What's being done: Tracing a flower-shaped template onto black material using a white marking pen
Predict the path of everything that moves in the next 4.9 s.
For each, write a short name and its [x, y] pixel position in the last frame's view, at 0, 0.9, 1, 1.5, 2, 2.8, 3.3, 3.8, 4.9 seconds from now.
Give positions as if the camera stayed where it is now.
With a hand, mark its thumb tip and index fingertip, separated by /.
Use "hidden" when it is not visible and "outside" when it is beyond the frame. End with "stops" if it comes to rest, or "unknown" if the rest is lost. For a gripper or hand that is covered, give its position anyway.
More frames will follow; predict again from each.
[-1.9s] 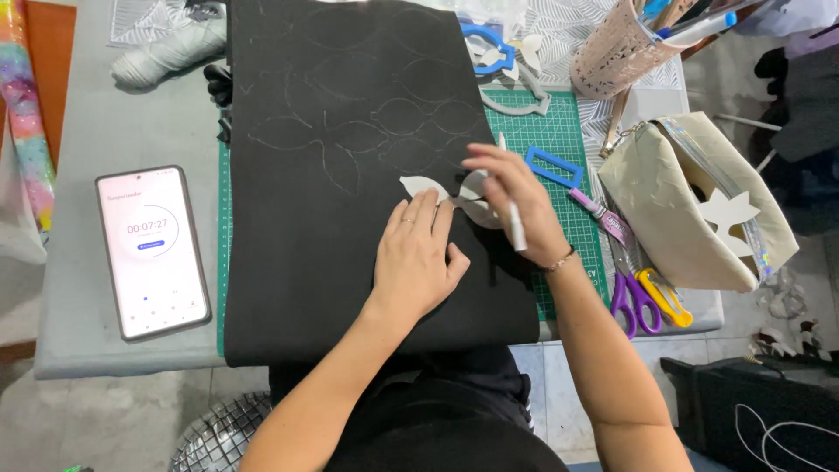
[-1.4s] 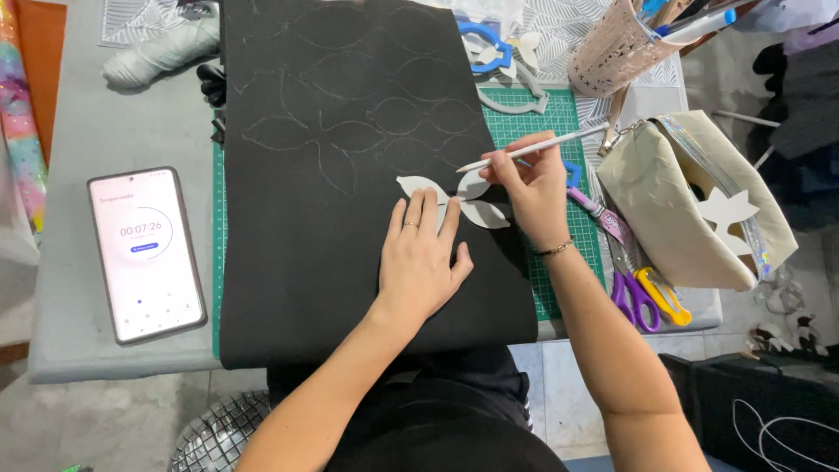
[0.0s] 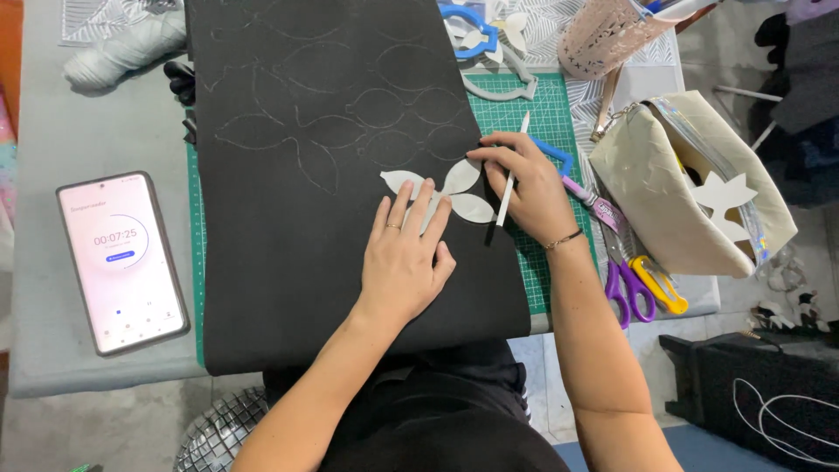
white flower-shaped template: [440, 195] [437, 196] [436, 197] [434, 196] [432, 196] [433, 196] [432, 195] [422, 196] [418, 204]
white marking pen: [513, 170] [516, 137] [506, 143] [503, 147] [498, 162] [500, 167] [500, 171] [468, 166] [427, 152]
left hand: [440, 243]/[448, 199] [437, 242]/[441, 200] [440, 243]/[441, 199] [440, 246]/[441, 200] [443, 248]/[442, 200] [443, 248]/[441, 200] [442, 250]/[440, 202] [441, 249]/[438, 204] [436, 250]/[436, 213]
right hand: [487, 163]/[473, 155] [478, 153]/[485, 142] [463, 158]/[480, 151] [461, 159]/[477, 157] [457, 172]/[476, 169] [459, 172]/[478, 174] [456, 174]/[476, 177] [428, 169]/[447, 169] [387, 157]/[406, 157]

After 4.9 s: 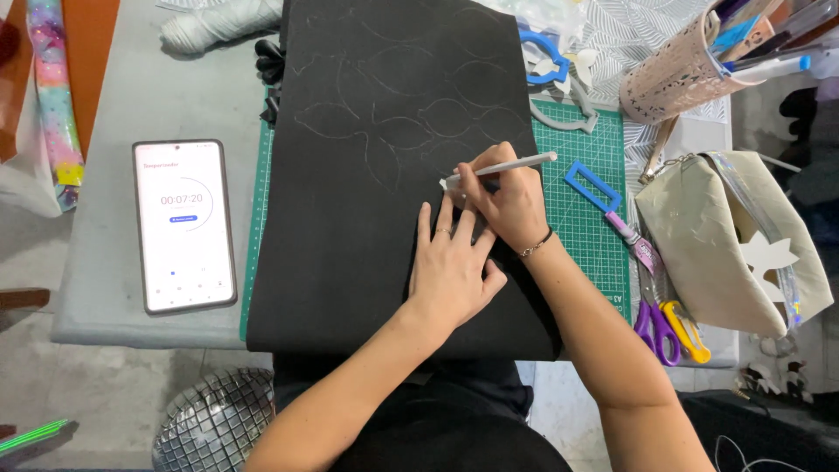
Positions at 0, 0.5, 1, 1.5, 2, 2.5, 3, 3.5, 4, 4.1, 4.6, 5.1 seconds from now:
white flower-shaped template: [477, 216] [479, 213] [485, 212] [490, 211] [478, 209] [480, 210] [480, 211] [485, 208] [503, 218] [501, 218] [502, 220] [483, 223]
white marking pen: [499, 168] [512, 164] [537, 179] [543, 164] [506, 153] [510, 155] [507, 158] [521, 153] [597, 159] [598, 162] [593, 167] [524, 198]
left hand: [488, 264]/[493, 228] [488, 265]/[498, 220] [492, 265]/[499, 222] [493, 266]/[499, 219] [491, 270]/[496, 227] [491, 269]/[494, 229] [491, 270]/[496, 227] [493, 270]/[502, 222] [495, 261]/[500, 214] [477, 230]/[487, 209] [467, 209]/[481, 203] [466, 207]/[472, 196]
right hand: [459, 167]/[477, 169] [469, 165]/[487, 170] [495, 179]/[513, 182] [491, 166]/[507, 150] [460, 158]/[480, 159] [465, 159]/[484, 161] [461, 161]/[482, 164] [470, 156]/[490, 157] [556, 150]/[566, 137] [559, 152]/[568, 141] [556, 162]/[566, 152] [481, 195]/[501, 195]

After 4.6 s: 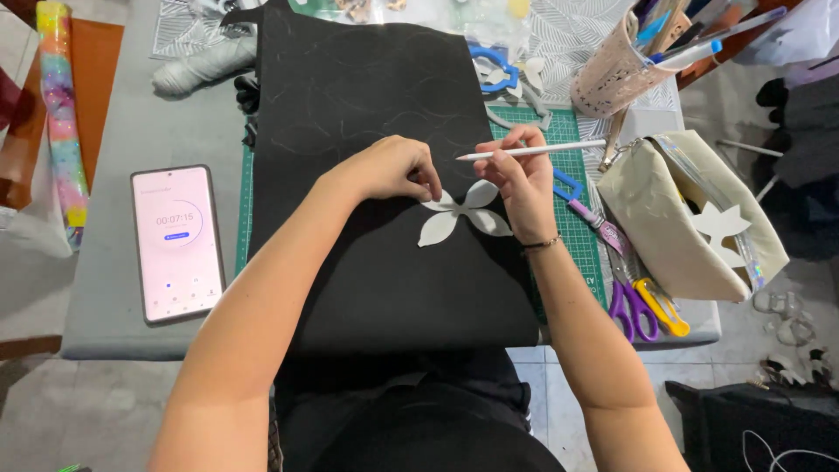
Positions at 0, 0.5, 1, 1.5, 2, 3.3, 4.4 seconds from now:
white flower-shaped template: [460, 210] [446, 215] [445, 217] [441, 221] [448, 213] [463, 215] [471, 210]
white marking pen: [531, 151] [474, 185] [469, 194] [463, 209] [493, 183] [562, 198] [532, 200]
left hand: [427, 203]/[439, 196] [428, 202]/[433, 192] [427, 199]/[438, 193] [424, 197]/[440, 191] [427, 198]/[441, 195] [457, 199]/[464, 193] [485, 242]/[478, 203]
right hand: [498, 150]/[507, 141] [435, 186]/[454, 185] [433, 191]/[448, 192] [426, 198]/[438, 200] [458, 188]/[472, 191] [534, 175]/[539, 156] [516, 193]/[497, 182]

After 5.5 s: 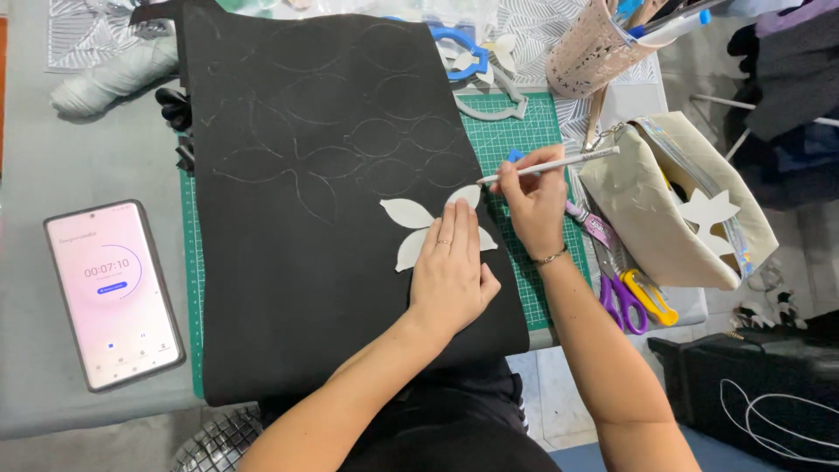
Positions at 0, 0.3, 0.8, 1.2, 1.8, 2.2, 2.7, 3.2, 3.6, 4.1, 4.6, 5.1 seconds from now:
white flower-shaped template: [437, 223] [435, 222] [435, 223] [435, 223] [435, 223] [438, 224] [435, 207] [350, 134] [414, 168] [440, 217] [487, 52] [481, 66]
white marking pen: [548, 165] [539, 172] [506, 190] [501, 190] [501, 188] [592, 176] [593, 201] [599, 204] [522, 226] [516, 226] [533, 99] [588, 59]
left hand: [483, 269]/[472, 212] [482, 270]/[470, 211] [485, 275]/[468, 220] [486, 276]/[468, 227] [487, 274]/[470, 236] [428, 261]/[410, 187] [426, 214]/[411, 208] [343, 144]/[338, 144] [404, 194]/[394, 167] [419, 233]/[434, 211] [381, 169]/[379, 125] [419, 204]/[430, 189]
right hand: [506, 160]/[522, 166] [501, 166]/[516, 174] [461, 190]/[483, 191] [456, 194]/[477, 194] [455, 196]/[475, 196] [544, 158]/[568, 159] [598, 153]/[628, 117] [605, 158]/[598, 125] [482, 209]/[510, 136] [467, 211]/[467, 164] [511, 61]/[515, 40] [563, 121]/[579, 104]

